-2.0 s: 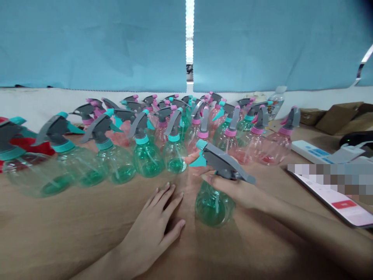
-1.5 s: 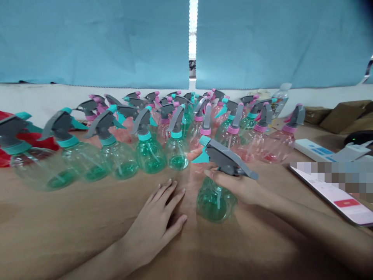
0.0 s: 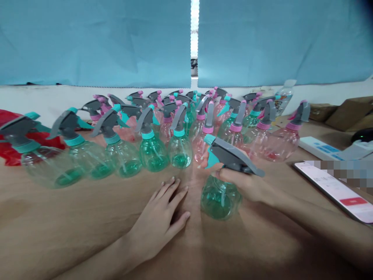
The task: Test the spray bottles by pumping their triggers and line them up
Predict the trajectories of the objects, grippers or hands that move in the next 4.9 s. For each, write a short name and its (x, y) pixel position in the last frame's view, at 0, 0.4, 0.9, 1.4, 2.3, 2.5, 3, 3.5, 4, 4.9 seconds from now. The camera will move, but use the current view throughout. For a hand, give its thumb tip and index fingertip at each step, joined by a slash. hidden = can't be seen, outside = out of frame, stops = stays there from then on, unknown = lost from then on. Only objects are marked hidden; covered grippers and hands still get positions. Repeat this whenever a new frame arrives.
right hand: (219, 172)/(210, 168) (217, 175)/(206, 168) (213, 172)/(194, 154) (212, 172)/(197, 162) (216, 176)/(196, 156) (215, 175)/(197, 158) (220, 174)/(219, 167) (216, 172)/(201, 157) (212, 171)/(196, 154) (212, 172)/(196, 155)

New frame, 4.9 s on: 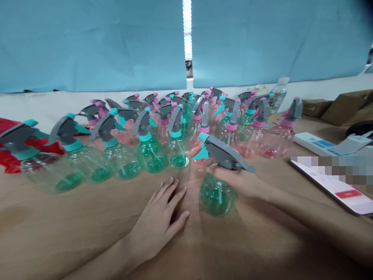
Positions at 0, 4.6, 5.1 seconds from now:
green spray bottle with grey trigger head: (218, 186) hidden outside
green spray bottle with grey trigger head: (45, 166) (34, 186) (26, 195)
right hand: (209, 171)/(192, 155) (26, 172)/(48, 160) (21, 182)/(40, 168)

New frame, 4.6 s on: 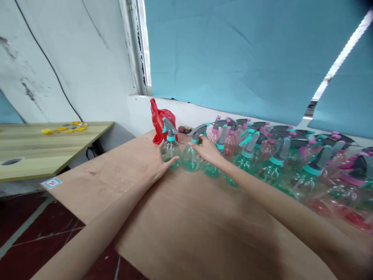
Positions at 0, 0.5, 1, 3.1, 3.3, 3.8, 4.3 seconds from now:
green spray bottle with grey trigger head: (191, 153) (192, 157) (212, 198) outside outside outside outside
right hand: (190, 143)/(193, 139) (190, 148)/(192, 143) (215, 202)/(211, 183) (366, 207)/(346, 194) (365, 208)/(348, 193) outside outside

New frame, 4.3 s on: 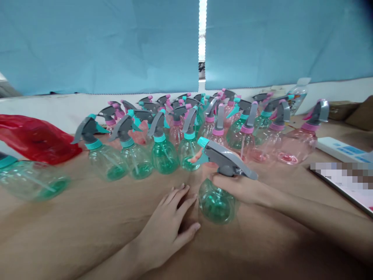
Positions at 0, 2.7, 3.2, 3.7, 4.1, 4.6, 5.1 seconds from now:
right hand: (214, 177)/(205, 168) (212, 176)/(196, 158) (209, 174)/(194, 153) (209, 174)/(192, 149) (208, 174)/(193, 149) (212, 175)/(196, 154) (213, 174)/(206, 164)

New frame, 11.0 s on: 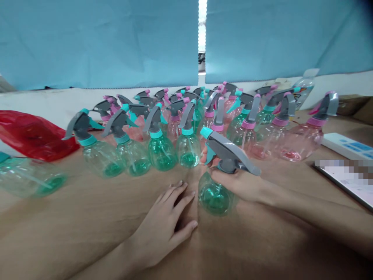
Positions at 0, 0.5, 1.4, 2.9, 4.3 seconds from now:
green spray bottle with grey trigger head: (217, 185) (215, 187) (174, 214) (56, 178) (56, 178)
green spray bottle with grey trigger head: (100, 154) (100, 154) (100, 154) (102, 164) (92, 232)
left hand: (195, 222)/(195, 194) (194, 224)/(194, 195) (186, 237)/(172, 191) (69, 181)/(53, 169) unknown
right hand: (213, 170)/(207, 161) (207, 170)/(192, 148) (160, 190)/(150, 162) (77, 169)/(101, 149) (76, 268)/(91, 215)

